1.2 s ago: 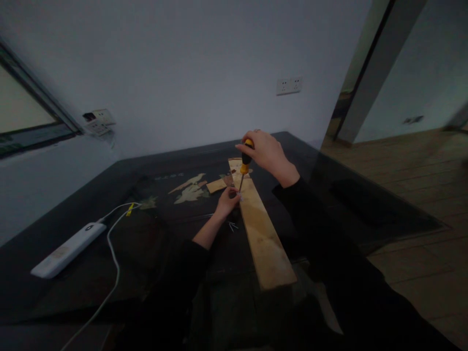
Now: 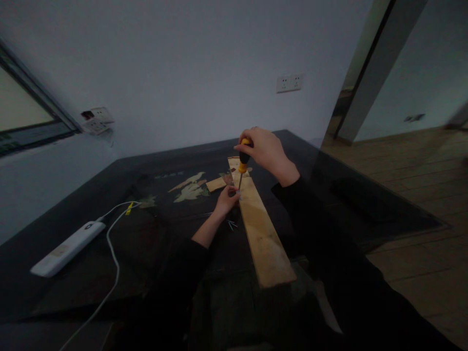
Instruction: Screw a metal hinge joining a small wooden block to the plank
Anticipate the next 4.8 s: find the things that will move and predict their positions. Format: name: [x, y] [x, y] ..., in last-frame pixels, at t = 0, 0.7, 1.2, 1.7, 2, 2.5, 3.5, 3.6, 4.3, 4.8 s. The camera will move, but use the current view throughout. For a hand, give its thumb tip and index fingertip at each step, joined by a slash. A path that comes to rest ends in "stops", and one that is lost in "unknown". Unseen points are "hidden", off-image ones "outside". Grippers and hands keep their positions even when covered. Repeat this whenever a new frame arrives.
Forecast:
right hand: [238, 146]/[239, 145] [239, 145]/[246, 145] [241, 145]/[245, 144] [240, 143]/[241, 144] [241, 145]/[242, 139] [242, 145]/[249, 144] [246, 149]/[239, 146] [241, 147]/[244, 147] [249, 147]/[245, 147] [244, 148]/[246, 144]

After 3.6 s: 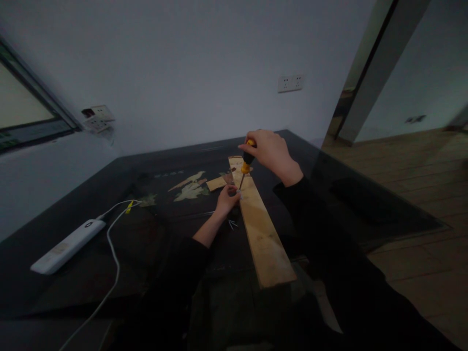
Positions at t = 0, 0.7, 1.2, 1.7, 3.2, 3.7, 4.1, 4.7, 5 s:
right hand: [242, 146]/[245, 146] [250, 146]/[246, 146] [245, 147]/[248, 143] [245, 144]/[251, 145] [241, 144]/[246, 144] [239, 144]/[244, 145] [240, 155]/[239, 143] stops

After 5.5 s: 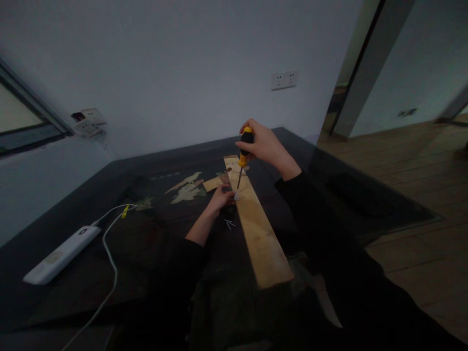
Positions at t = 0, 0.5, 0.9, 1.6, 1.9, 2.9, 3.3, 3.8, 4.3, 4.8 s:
yellow and black screwdriver: [243, 159] [274, 164] [275, 166] [278, 167] [278, 167] [278, 167] [278, 167] [278, 166] [273, 167] [268, 172]
small silver screw: [228, 225] [228, 225] [228, 225] [228, 225] [229, 226] [225, 201] [234, 189] [236, 194] stops
left hand: [235, 192]/[231, 187] [237, 195]/[231, 187] [237, 193]/[230, 186] [227, 224]/[229, 223] [227, 227]/[227, 225] [225, 198]/[225, 198] [234, 189]/[234, 188] [237, 194]/[237, 193] stops
right hand: [237, 146]/[241, 135] [282, 150]/[289, 149] [284, 152]/[291, 152] [287, 153]/[295, 155] [287, 153]/[295, 155] [288, 152]/[295, 156] [287, 153]/[295, 156] [288, 152]/[295, 154] [284, 154]/[288, 154] [277, 158]/[282, 157]

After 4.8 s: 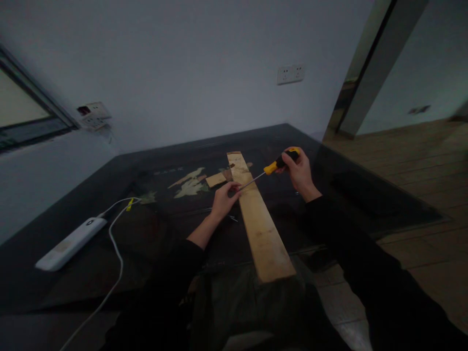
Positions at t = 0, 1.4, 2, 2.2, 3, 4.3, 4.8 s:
yellow and black screwdriver: [271, 168] [246, 163] stops
left hand: [240, 193]/[241, 186] [241, 193]/[241, 186] [240, 193]/[240, 186] [240, 192]/[240, 186] [229, 192]/[230, 184] [239, 191]/[234, 190] [240, 192]/[236, 194]
right hand: [281, 154]/[287, 153] [243, 149]/[240, 138] [240, 151]/[236, 142] [236, 146]/[243, 141] [240, 147]/[242, 140] [235, 143]/[239, 139] [238, 144]/[238, 142]

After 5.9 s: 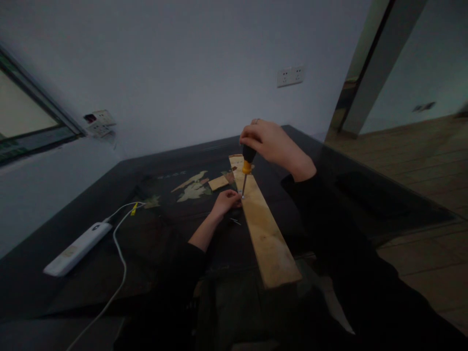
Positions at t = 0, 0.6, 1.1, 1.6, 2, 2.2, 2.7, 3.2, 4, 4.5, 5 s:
right hand: [242, 140]/[241, 144] [246, 145]/[242, 144] [245, 145]/[240, 139] [240, 145]/[241, 140] [237, 144]/[242, 143] [238, 145]/[240, 139] [237, 143]/[243, 142] [239, 144]/[245, 144] [242, 150]/[242, 143] [239, 146]/[244, 141] [238, 147]/[243, 146]

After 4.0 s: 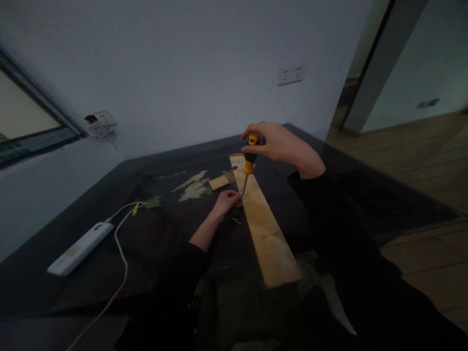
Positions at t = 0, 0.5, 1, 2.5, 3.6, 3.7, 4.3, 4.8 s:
right hand: [242, 149]/[242, 142] [240, 145]/[245, 140] [238, 146]/[244, 145] [248, 147]/[244, 142] [242, 149]/[245, 140] [246, 151]/[246, 141] [246, 148]/[247, 142] [243, 145]/[252, 143]

